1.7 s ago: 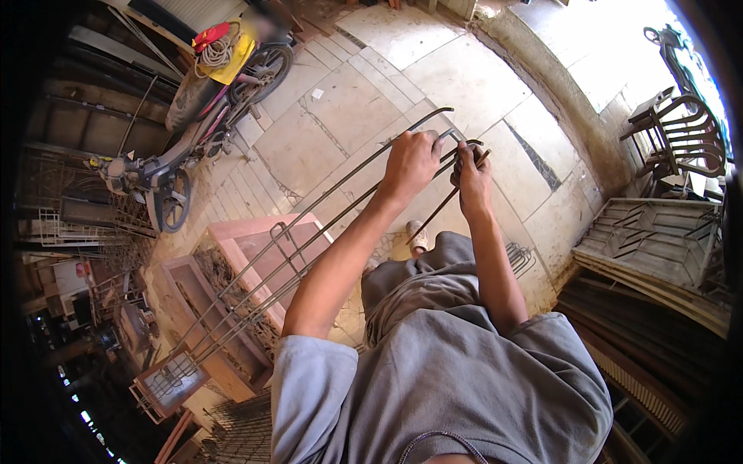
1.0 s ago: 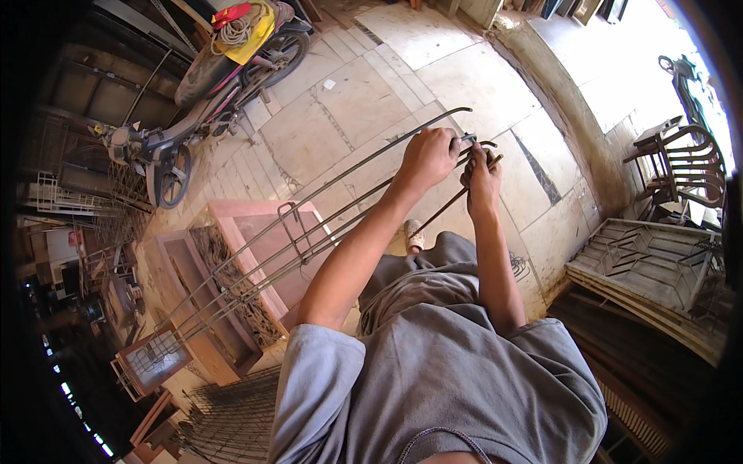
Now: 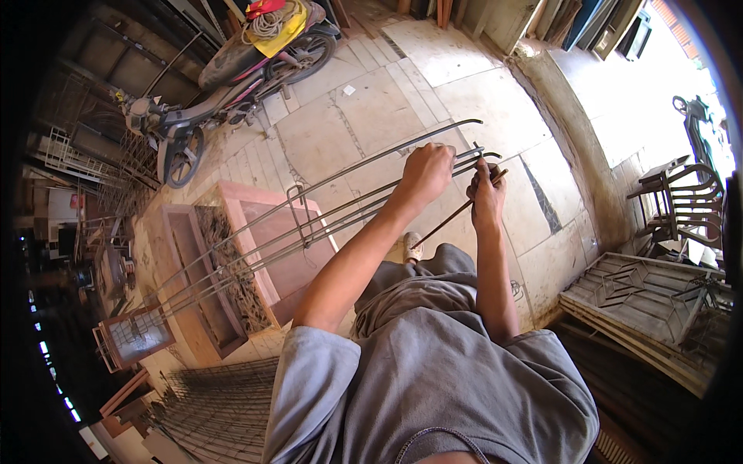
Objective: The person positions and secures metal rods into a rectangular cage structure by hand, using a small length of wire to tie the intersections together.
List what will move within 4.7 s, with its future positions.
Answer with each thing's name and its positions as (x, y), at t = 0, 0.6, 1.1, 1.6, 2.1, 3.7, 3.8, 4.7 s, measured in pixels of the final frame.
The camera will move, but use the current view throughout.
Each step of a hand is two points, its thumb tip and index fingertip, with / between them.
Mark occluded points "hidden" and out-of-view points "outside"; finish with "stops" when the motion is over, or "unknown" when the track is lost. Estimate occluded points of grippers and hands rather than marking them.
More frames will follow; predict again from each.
thin wooden stick: (459, 211) (477, 217) (430, 245) (471, 259) (483, 236) (479, 221) stops
left hand: (452, 161)/(449, 160) (423, 228)/(411, 193) (278, 196)/(274, 182) (295, 187)/(293, 185) (286, 189)/(285, 190) (289, 200)/(288, 191) stops
right hand: (482, 159)/(479, 169) (496, 171)/(490, 178) (409, 220)/(413, 222) (469, 217)/(472, 229) (482, 181)/(478, 194) (480, 167)/(481, 184) (480, 167)/(481, 184) (486, 167)/(480, 177)

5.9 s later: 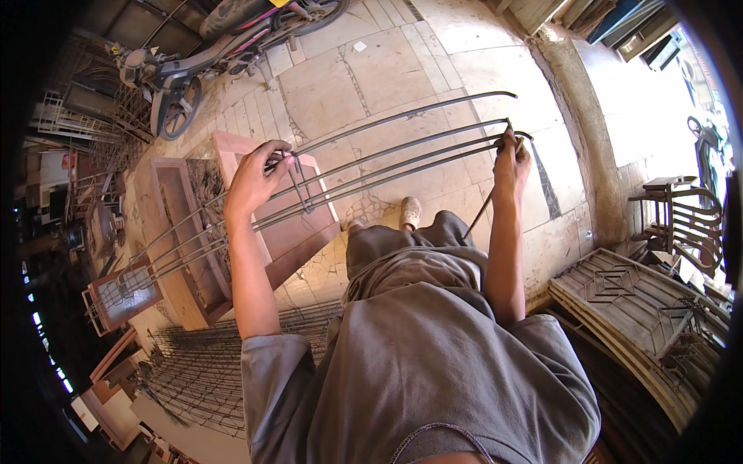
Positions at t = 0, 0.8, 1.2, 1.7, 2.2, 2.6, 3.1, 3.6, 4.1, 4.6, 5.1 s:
thin wooden stick: (490, 196) (492, 200) (503, 215) (466, 210) (344, 255) (304, 281) (378, 262) (434, 183) (408, 174) (420, 167) (418, 169)
left hand: (292, 159)/(286, 150) (288, 161)/(283, 147) (294, 157)/(290, 145) (207, 249)/(217, 245) (237, 256)/(217, 246) (245, 237)/(230, 213) (235, 257)/(212, 233) (307, 237)/(300, 224) (309, 214)/(303, 208) (311, 213)/(310, 208) (315, 210)/(313, 207)
right hand: (508, 130)/(498, 145) (516, 142)/(506, 158) (535, 160)/(529, 183) (454, 223)/(460, 206) (341, 275)/(347, 264) (294, 280)/(304, 274) (376, 273)/(382, 257) (379, 206)/(354, 187) (350, 213)/(330, 200) (351, 214)/(333, 203) (355, 207)/(336, 194)

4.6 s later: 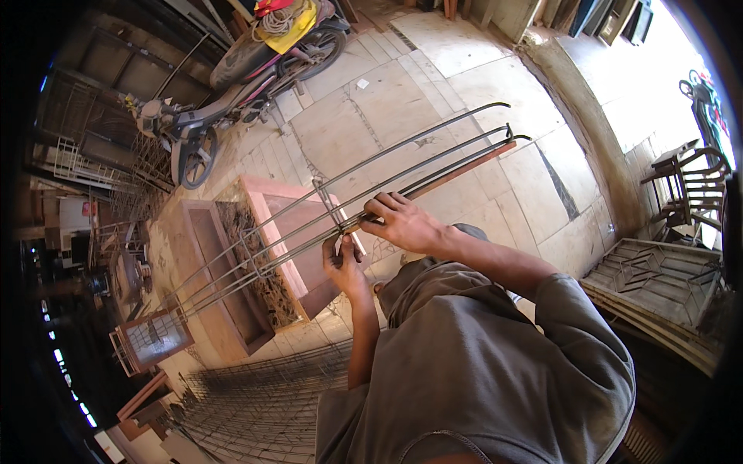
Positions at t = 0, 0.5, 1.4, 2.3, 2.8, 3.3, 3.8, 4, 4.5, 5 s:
thin wooden stick: (439, 182) (439, 183) (456, 171) (339, 273) (281, 267) (287, 253) (294, 246) (295, 255) stops
rectangular steel stirrup: (250, 255) (250, 255) (250, 255) (237, 260) (219, 275) (216, 277) (214, 278) (217, 276) (220, 276) (225, 270)
left hand: (345, 235)/(343, 232) (349, 233)/(346, 231) (349, 258)/(341, 253) (243, 259)/(231, 240) (217, 275)/(211, 259) (217, 279)/(211, 267) (225, 297)/(216, 283) (231, 299)/(222, 284) (236, 296)/(227, 284) (243, 291)/(233, 281)
right hand: (382, 233)/(364, 224) (386, 225)/(367, 215) (410, 198)/(387, 191) (300, 303)/(293, 286) (243, 298)/(227, 294) (248, 281)/(233, 276) (257, 282)/(244, 275) (259, 286)/(243, 280) (257, 288)/(242, 280) (263, 289)/(238, 279)

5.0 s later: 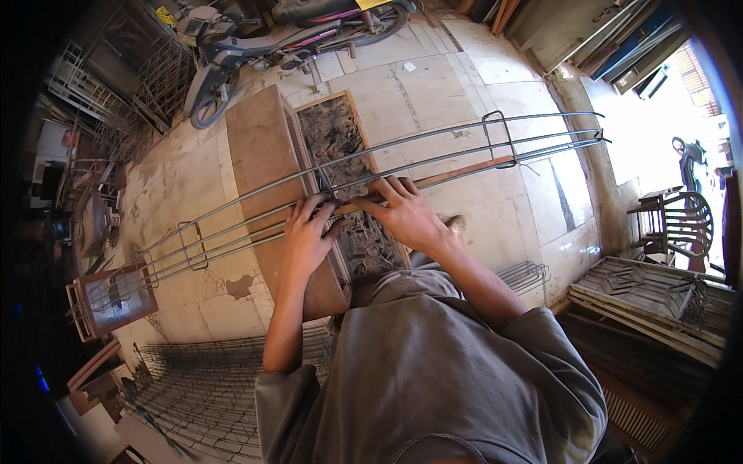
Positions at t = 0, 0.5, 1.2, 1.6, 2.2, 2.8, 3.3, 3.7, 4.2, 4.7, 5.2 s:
short thin tie wire: hidden hidden hidden hidden hidden hidden hidden hidden hidden (411, 270) (401, 285)
left hand: (340, 223)/(330, 206) (341, 222)/(333, 203) (339, 224)/(333, 203) (339, 222)/(332, 203) (341, 222)/(334, 199) (203, 269)/(209, 259) (208, 261)/(214, 250) (207, 266)/(214, 257) (253, 297)/(257, 291) (385, 279)/(388, 279) (351, 257)/(365, 247)
right hand: (385, 218)/(357, 200) (383, 216)/(359, 198) (381, 215)/(362, 203) (383, 213)/(365, 199) (381, 207)/(368, 189) (438, 224)/(433, 236) (461, 200)/(450, 209) (424, 225)/(427, 227) (359, 241)/(365, 222) (433, 256)/(433, 250) (435, 291)/(435, 294)

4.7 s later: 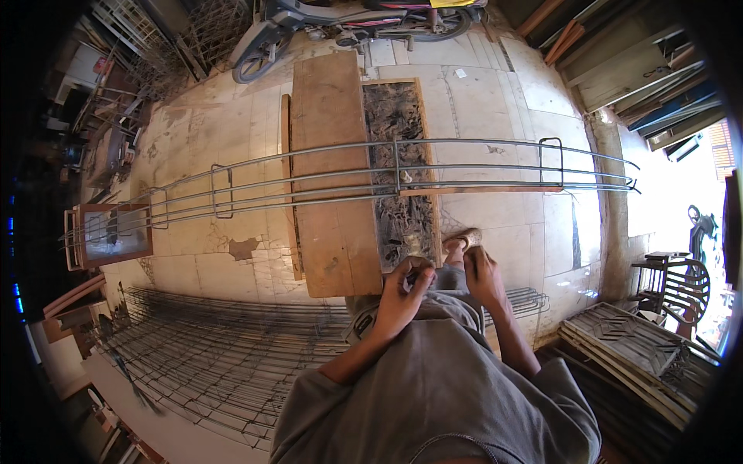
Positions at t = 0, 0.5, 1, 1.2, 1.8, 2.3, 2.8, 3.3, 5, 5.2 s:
thin wooden stick: (484, 189) (484, 189) (484, 189) (484, 189) (484, 189) (485, 187) (500, 176) (494, 166) stops
short thin tie wire: (447, 267) (441, 279) (441, 269) (440, 263) (417, 226) (325, 271) (346, 293) (389, 242) (409, 259) (421, 253)
left hand: (428, 269)/(428, 270) (407, 240)/(421, 232) (385, 241)/(398, 225) (377, 236)/(378, 222) (364, 202)/(338, 196) (277, 244)/(279, 231) (289, 253)/(288, 243) (394, 208)/(385, 200) (403, 250)/(400, 241) (416, 250)/(419, 240)
right hand: (467, 258)/(468, 253) (466, 292)/(464, 295) (462, 280)/(462, 296) (462, 274)/(463, 289) (460, 236)/(465, 226) (500, 194)/(501, 184) (499, 170)/(505, 166) (392, 262)/(393, 245) (408, 269)/(411, 267) (415, 261)/(414, 266)

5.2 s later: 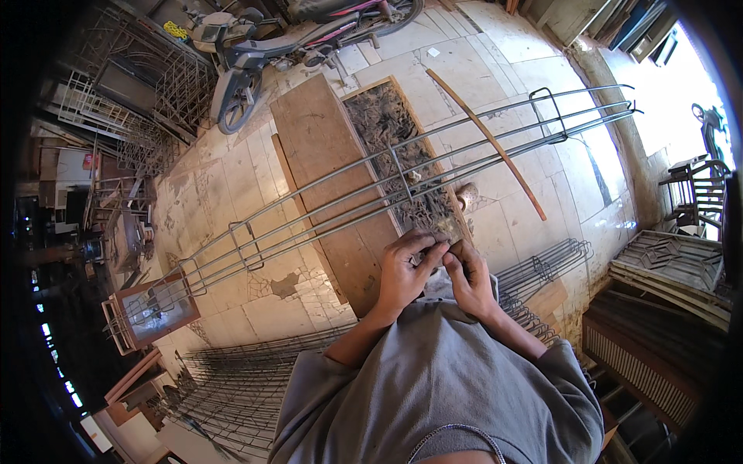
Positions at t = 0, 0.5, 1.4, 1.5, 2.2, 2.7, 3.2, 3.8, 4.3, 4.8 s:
short thin tie wire: (448, 247) (423, 234) (405, 229) (407, 229) (403, 223) (403, 218) (411, 208) stops
left hand: (443, 247)/(443, 236) (413, 230)/(400, 224) (385, 235)/(375, 228) (386, 235)/(377, 226) (380, 233)/(374, 224) (380, 226)/(373, 219) (397, 208)/(395, 198) (402, 198)/(399, 194) stops
right hand: (446, 257)/(446, 262) (436, 249)/(437, 250) (422, 237)/(421, 240) (420, 238)/(420, 240) (422, 236)/(422, 230) (419, 229)/(418, 226) (425, 228)/(422, 223) stops

